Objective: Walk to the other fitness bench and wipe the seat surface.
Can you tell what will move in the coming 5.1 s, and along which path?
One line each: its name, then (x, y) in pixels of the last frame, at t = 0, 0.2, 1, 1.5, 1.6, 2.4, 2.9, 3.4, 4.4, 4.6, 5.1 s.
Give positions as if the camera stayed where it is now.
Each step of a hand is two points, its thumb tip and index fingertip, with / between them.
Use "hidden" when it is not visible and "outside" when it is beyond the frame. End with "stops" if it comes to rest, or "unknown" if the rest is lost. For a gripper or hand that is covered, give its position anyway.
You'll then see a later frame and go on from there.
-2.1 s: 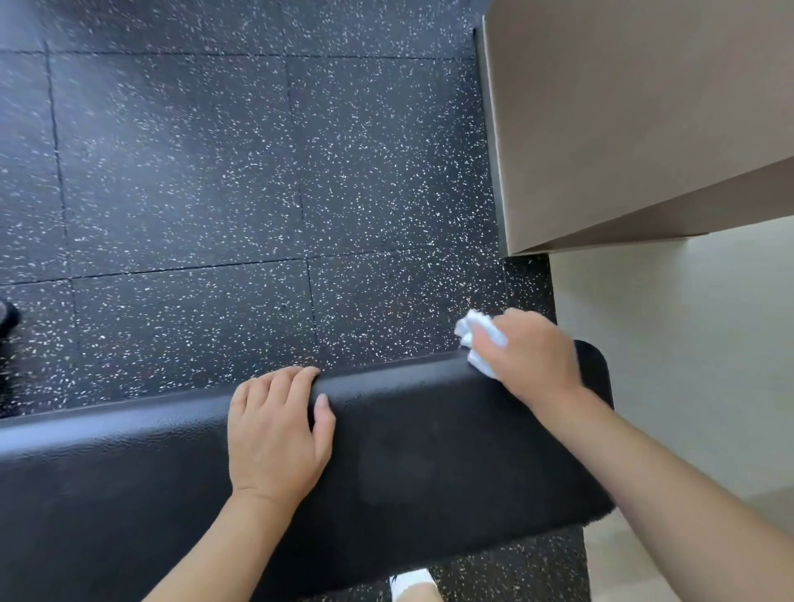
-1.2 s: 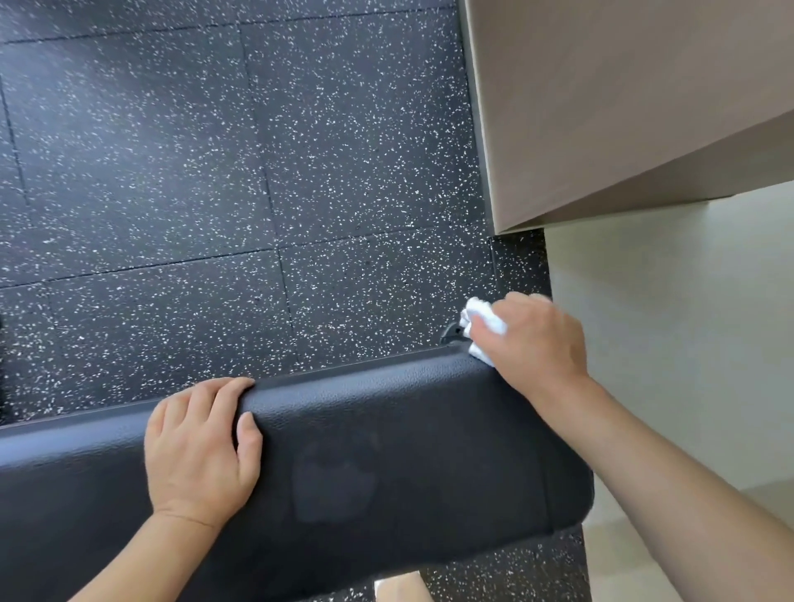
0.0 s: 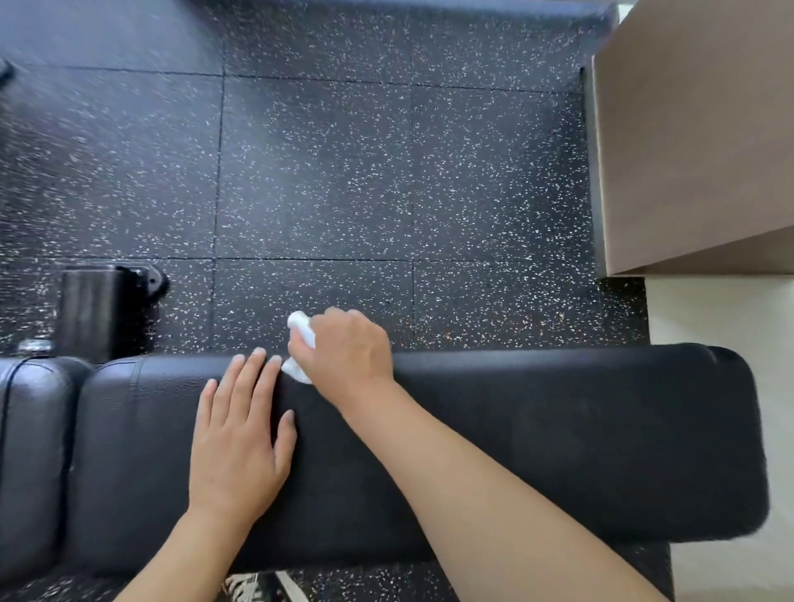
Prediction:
white towel: (299, 343) (453, 337) (409, 337) (164, 342) (120, 343) (105, 376) (375, 413) (597, 416) (743, 501) (788, 456) (740, 348)
left hand: (283, 410)/(267, 359) (286, 411)/(269, 359) (225, 437)/(212, 381) (190, 489)/(181, 428) (185, 505)/(179, 441) (144, 538)/(159, 472) (290, 493)/(311, 442) (467, 503)/(483, 452) (688, 423)/(691, 380) (686, 424)/(685, 378) (673, 424)/(678, 376)
right hand: (300, 331)/(320, 345) (451, 330)/(469, 352) (407, 332)/(429, 353) (162, 333)/(191, 347) (117, 330)/(153, 341) (99, 388)/(136, 383) (375, 427)/(397, 422) (592, 427)/(605, 429) (741, 507)/(748, 511) (788, 451)/(793, 474) (732, 334)/(747, 358)

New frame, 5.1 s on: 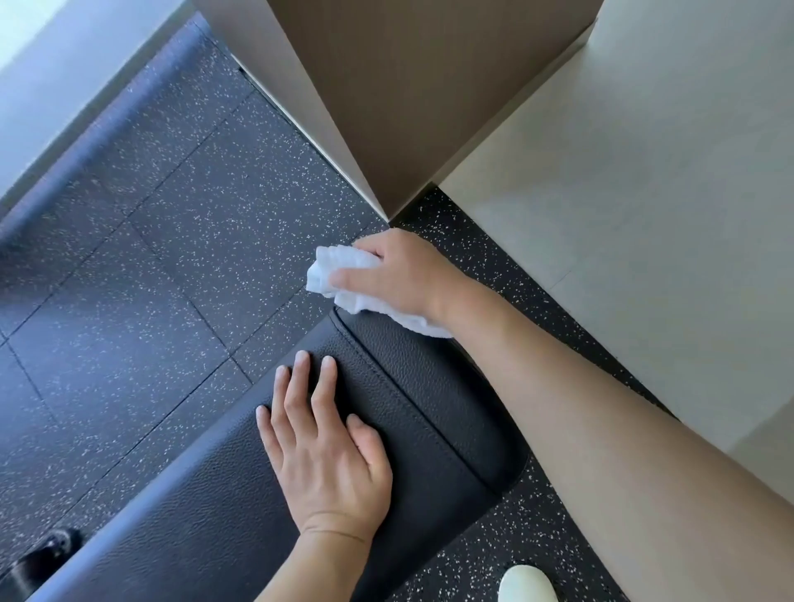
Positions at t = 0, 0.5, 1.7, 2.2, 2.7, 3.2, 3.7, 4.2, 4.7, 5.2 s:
white towel: (357, 281) (433, 306) (464, 537) (530, 484) (478, 549) (409, 592) (394, 598) outside outside outside
left hand: (349, 420)/(322, 363) (348, 419)/(318, 360) (343, 411)/(319, 359) (344, 416)/(322, 360) (345, 417)/(319, 359) (345, 407)/(324, 359) (277, 566)/(298, 510) outside outside outside
right hand: (333, 278)/(376, 282) (419, 294)/(416, 308) (467, 541)/(471, 523) (538, 479)/(536, 464) (480, 537)/(483, 531) (407, 586)/(410, 570) outside/(403, 586) outside outside outside

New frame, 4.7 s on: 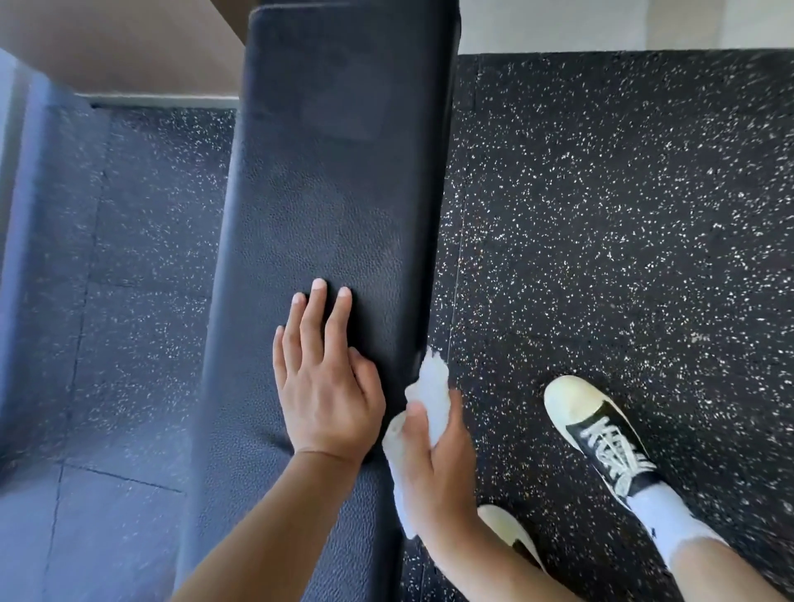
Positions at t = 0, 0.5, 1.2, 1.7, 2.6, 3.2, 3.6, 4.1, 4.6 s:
white towel: (419, 416) (448, 171) (435, 295) (406, 555) outside hidden hidden hidden hidden
left hand: (350, 354)/(336, 293) (348, 356)/(335, 296) (347, 351)/(337, 295) outside/(317, 571) outside/(314, 597) unknown
right hand: (412, 411)/(414, 388) (447, 160)/(445, 164) (436, 286)/(433, 282) (404, 541)/(405, 525) outside unknown

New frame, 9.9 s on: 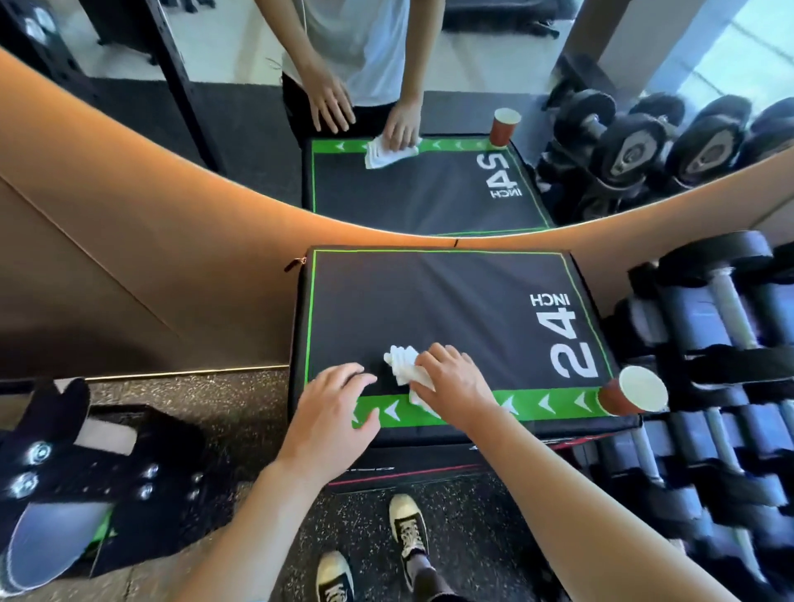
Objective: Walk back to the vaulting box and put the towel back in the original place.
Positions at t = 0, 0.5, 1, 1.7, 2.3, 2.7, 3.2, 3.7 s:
white towel: (409, 371) (437, 381) (441, 384) (465, 360) (473, 356) (455, 361) (450, 360) (436, 349)
left hand: (375, 409)/(374, 379) (421, 410)/(423, 397) (420, 413)/(431, 405) (433, 403)/(438, 390) (441, 379)/(455, 356) (437, 398)/(438, 375) (430, 388)/(434, 352) (421, 368)/(421, 339)
right hand: (413, 383)/(422, 369) (460, 362)/(459, 356) (464, 374)/(456, 378) (504, 338)/(494, 339) (502, 341)/(493, 330) (481, 335)/(471, 326) (481, 376)/(470, 350) (450, 368)/(453, 326)

